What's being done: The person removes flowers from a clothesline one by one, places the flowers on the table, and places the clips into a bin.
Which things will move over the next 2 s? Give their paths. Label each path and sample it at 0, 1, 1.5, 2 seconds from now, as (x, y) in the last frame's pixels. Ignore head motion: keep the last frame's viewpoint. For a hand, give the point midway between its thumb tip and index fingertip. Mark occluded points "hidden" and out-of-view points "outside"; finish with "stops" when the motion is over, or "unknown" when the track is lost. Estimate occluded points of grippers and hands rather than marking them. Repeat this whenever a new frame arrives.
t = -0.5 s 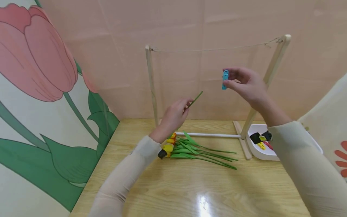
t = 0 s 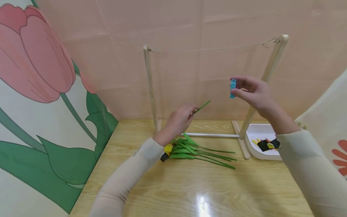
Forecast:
artificial flower with green stem: (198, 109) (216, 131) (222, 136) (223, 142)
light blue clip: (233, 88) (267, 109) (269, 117) (266, 124)
left hand: (203, 112) (217, 131) (221, 138) (222, 141)
right hand: (237, 87) (273, 107) (274, 115) (270, 120)

